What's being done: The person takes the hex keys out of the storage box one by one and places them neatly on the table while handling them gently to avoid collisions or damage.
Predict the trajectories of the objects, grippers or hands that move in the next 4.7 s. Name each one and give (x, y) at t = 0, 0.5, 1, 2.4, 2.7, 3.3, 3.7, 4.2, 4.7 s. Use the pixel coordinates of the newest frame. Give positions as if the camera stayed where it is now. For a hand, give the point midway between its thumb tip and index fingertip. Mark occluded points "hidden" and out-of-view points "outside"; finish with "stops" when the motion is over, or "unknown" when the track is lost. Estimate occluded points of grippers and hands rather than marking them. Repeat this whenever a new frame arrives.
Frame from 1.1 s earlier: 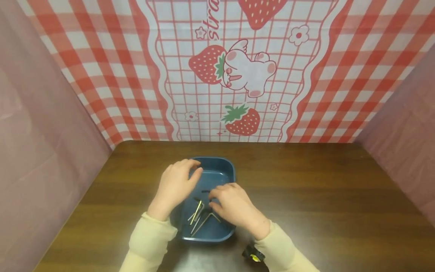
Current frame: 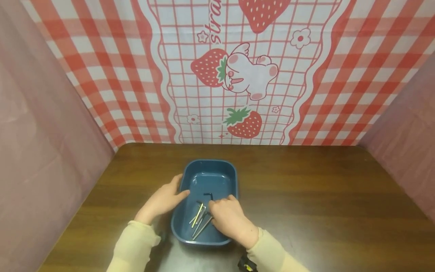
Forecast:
large gold hex key: (204, 227) (205, 227) (206, 225) (209, 220) (216, 216) (223, 207) (224, 202) (230, 190) (242, 181)
right hand: (219, 214) (220, 211) (220, 213) (214, 206) (217, 204) (223, 195) (226, 191) (233, 180) (243, 170)

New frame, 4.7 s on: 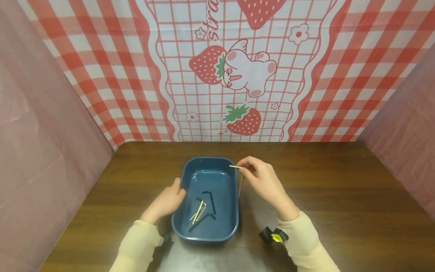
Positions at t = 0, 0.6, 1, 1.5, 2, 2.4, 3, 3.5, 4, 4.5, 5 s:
large gold hex key: (241, 178) (249, 174) (250, 177) (254, 184) (254, 190) (252, 193) (251, 197) (251, 199) stops
right hand: (242, 167) (250, 165) (251, 167) (253, 172) (253, 179) (251, 182) (250, 186) stops

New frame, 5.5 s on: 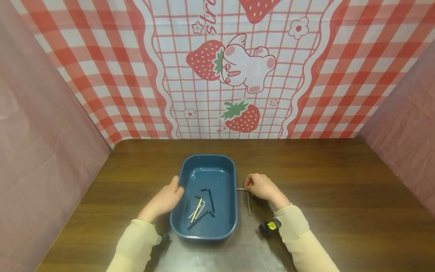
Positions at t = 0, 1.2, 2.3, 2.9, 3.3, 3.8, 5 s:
right hand: (250, 186) (245, 177) (223, 188) (217, 191) (208, 194) (201, 196) (205, 198)

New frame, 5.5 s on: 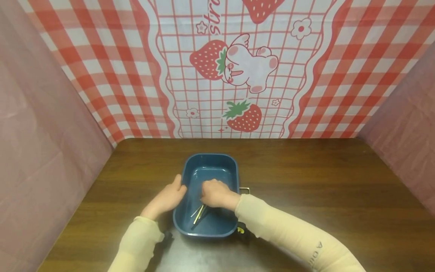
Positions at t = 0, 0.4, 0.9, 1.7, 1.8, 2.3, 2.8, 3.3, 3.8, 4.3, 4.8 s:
smaller gold hex key: (199, 212) (200, 212) (202, 209) (204, 202) (205, 202) (208, 199) (214, 195) (220, 193) (226, 191) (232, 187) (240, 186)
right hand: (210, 198) (209, 197) (209, 197) (209, 194) (209, 193) (211, 191) (213, 186) (218, 181) (225, 179) (231, 174) (237, 174)

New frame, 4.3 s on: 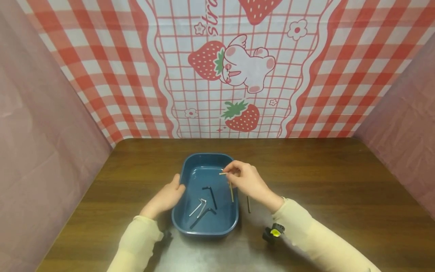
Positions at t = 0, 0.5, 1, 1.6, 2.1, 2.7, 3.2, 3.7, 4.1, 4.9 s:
smaller gold hex key: (230, 186) (238, 185) (243, 186) (253, 188) (254, 189) stops
right hand: (229, 173) (235, 173) (242, 174) (251, 175) (253, 177) (253, 181) stops

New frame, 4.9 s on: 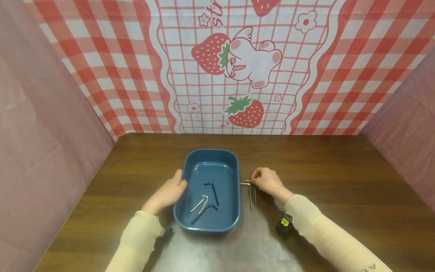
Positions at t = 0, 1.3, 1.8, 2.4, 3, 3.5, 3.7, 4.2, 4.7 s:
right hand: (256, 179) (250, 167) (232, 161) (215, 163) (210, 167) (213, 175) (214, 177) (214, 182) (212, 179)

